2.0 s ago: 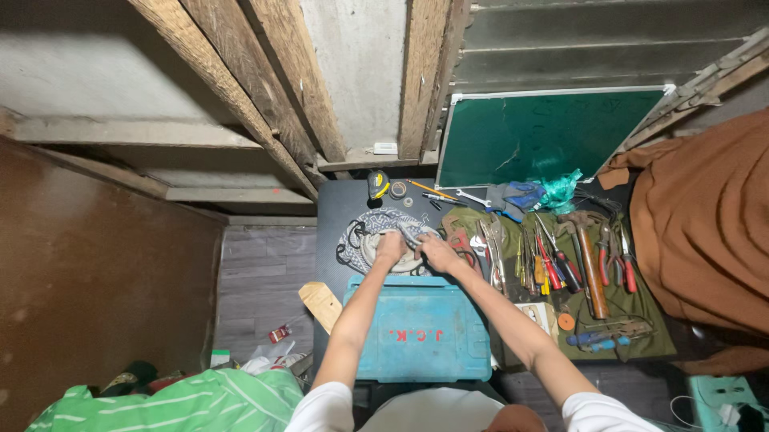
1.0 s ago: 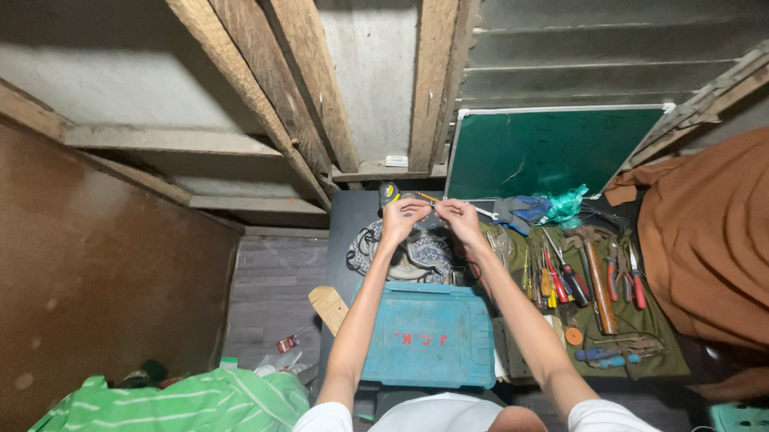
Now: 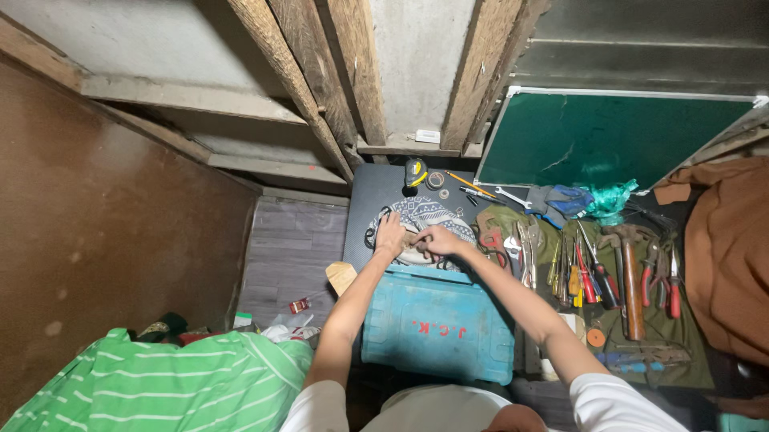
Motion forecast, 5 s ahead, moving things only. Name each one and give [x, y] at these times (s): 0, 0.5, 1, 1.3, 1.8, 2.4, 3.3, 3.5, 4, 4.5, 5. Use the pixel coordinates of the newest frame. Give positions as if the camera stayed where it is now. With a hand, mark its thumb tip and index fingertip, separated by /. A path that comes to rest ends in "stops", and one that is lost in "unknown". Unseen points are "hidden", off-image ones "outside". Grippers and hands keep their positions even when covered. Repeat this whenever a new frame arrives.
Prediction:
rusty nail: hidden hidden hidden hidden [411, 208] [367, 186] [366, 188] hidden hidden hidden hidden
left hand: [399, 241]/[398, 232] [391, 246]/[396, 224] [394, 255]/[395, 229] [396, 258]/[396, 229] [402, 213]/[403, 209] [365, 184]/[362, 183] [369, 194]/[370, 184] [379, 191]/[374, 181] [373, 199]/[371, 194] [367, 202]/[365, 198] [377, 204]/[376, 201]
right hand: [422, 243]/[415, 241] [408, 242]/[411, 239] [406, 244]/[410, 240] [411, 244]/[411, 239] [419, 209]/[421, 207] [443, 221]/[446, 213] [450, 235]/[453, 230] [422, 239]/[420, 236] [400, 244]/[403, 245] [402, 249]/[397, 246] [405, 224]/[400, 220]

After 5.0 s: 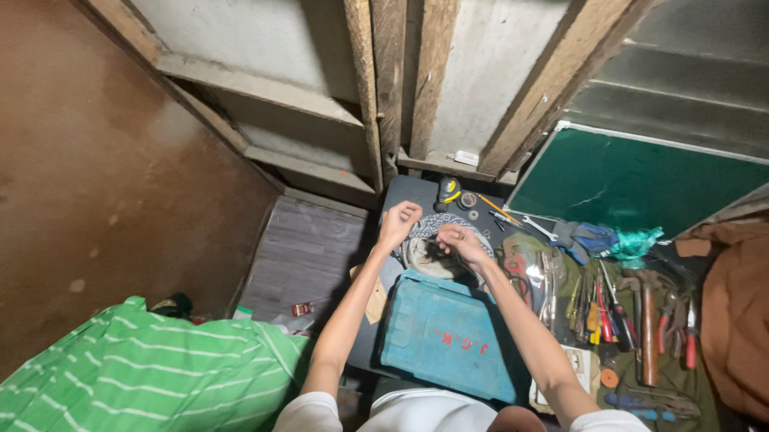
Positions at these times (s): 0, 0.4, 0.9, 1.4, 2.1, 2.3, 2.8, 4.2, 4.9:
rusty nail: [440, 238] [452, 220] [440, 210] [409, 186] [408, 190] hidden hidden hidden hidden
rusty nail: hidden hidden hidden hidden hidden hidden hidden [454, 215] [412, 202]
left hand: [420, 212]/[419, 209] [452, 228]/[448, 223] [435, 203]/[438, 202] [412, 187]/[412, 182] [406, 198]/[412, 186] [411, 193]/[416, 189] [406, 197]/[407, 191] [451, 217]/[448, 213] [413, 200]/[411, 196]
right hand: [442, 235]/[437, 231] [461, 221]/[461, 210] [444, 216]/[444, 213] [468, 249]/[469, 244] [471, 252]/[469, 247] [441, 252]/[439, 249] [427, 260]/[424, 259] [458, 218]/[461, 215] [496, 250]/[498, 247]

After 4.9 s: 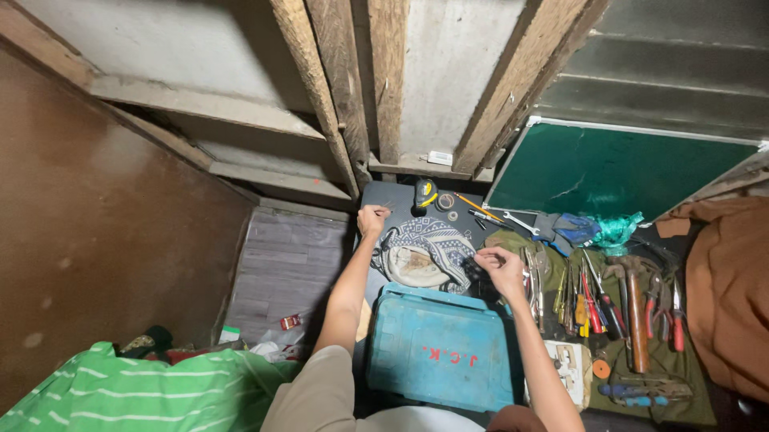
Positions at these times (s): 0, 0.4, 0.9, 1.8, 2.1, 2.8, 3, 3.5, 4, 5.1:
rusty nail: hidden hidden hidden hidden hidden [440, 254] [443, 238] [421, 219] [380, 215] hidden
left hand: [390, 211]/[387, 207] [386, 217]/[383, 212] [421, 266]/[425, 264] [418, 274]/[425, 260] [421, 268]/[419, 266] [435, 244]/[439, 245] [437, 234]/[441, 234] [417, 221]/[420, 222] [381, 215]/[376, 214] [400, 233]/[398, 231]
right hand: [477, 258]/[479, 254] [476, 260]/[477, 257] [436, 276]/[424, 267] [465, 294]/[441, 283] [459, 295]/[441, 282] [453, 259]/[451, 254] [447, 244]/[451, 236] [424, 224]/[425, 216] [435, 247]/[438, 240] [426, 265]/[425, 266]

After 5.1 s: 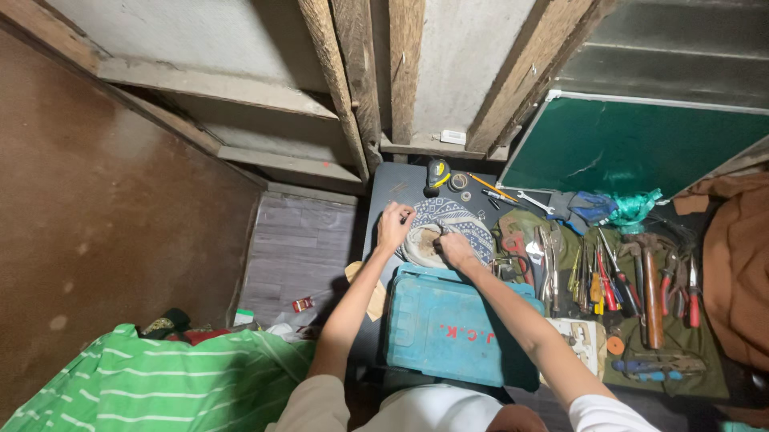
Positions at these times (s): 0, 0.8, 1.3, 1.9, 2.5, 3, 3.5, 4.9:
rusty nail: hidden [437, 206] [440, 201] [395, 198] hidden hidden hidden hidden
left hand: [414, 214]/[412, 212] [434, 212]/[433, 208] [438, 206]/[439, 203] [398, 199]/[393, 201] [417, 202]/[412, 202] [440, 244]/[438, 242] [447, 239]/[446, 235] [427, 210]/[427, 207]
right hand: [439, 246]/[438, 247] [455, 206]/[445, 202] [446, 205]/[440, 198] [481, 236]/[481, 228] [468, 243]/[464, 237] [461, 269]/[449, 261] [464, 248]/[460, 244] [435, 218]/[438, 213]

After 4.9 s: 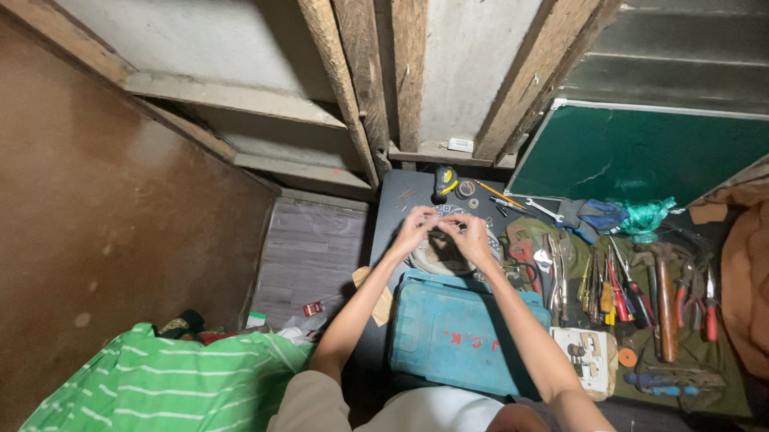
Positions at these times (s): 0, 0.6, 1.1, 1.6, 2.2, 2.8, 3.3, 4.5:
blue and white patterned drawstring pouch: [443, 242] [443, 242] [443, 242] [455, 235] [457, 234] [456, 237] [445, 242] [455, 238]
rusty nail: [437, 220] [399, 196] hidden hidden hidden hidden hidden hidden
left hand: [434, 218]/[434, 215] [402, 200]/[400, 197] [426, 216]/[430, 216] [441, 256]/[443, 249] [442, 255]/[446, 255] [455, 255]/[452, 252] [414, 195]/[418, 193] [438, 243]/[440, 241]
right hand: [441, 225]/[445, 221] [481, 255]/[483, 250] [473, 251]/[472, 246] [474, 280]/[460, 268] [479, 277]/[461, 266] [477, 278]/[463, 268] [471, 263]/[465, 257] [471, 264]/[463, 259]

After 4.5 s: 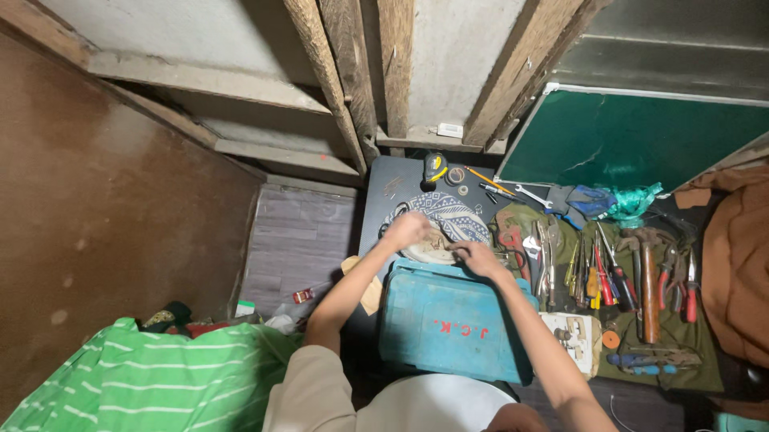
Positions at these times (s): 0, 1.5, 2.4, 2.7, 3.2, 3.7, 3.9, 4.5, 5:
rusty nail: hidden [431, 211] [379, 182] [384, 177] [385, 182] hidden hidden hidden hidden
left hand: [425, 231]/[427, 229] [428, 205]/[425, 207] [382, 176]/[381, 178] [387, 174]/[386, 172] [388, 180]/[384, 173] [428, 241]/[432, 240] [432, 241]/[435, 240] [429, 243]/[433, 242] [462, 205]/[460, 204]
right hand: [459, 251]/[450, 246] [440, 214]/[434, 215] [445, 217]/[441, 216] [471, 230]/[467, 227] [467, 232]/[463, 229] [454, 257]/[440, 251] [454, 259]/[439, 254] [454, 255]/[446, 251] [493, 210]/[491, 207]

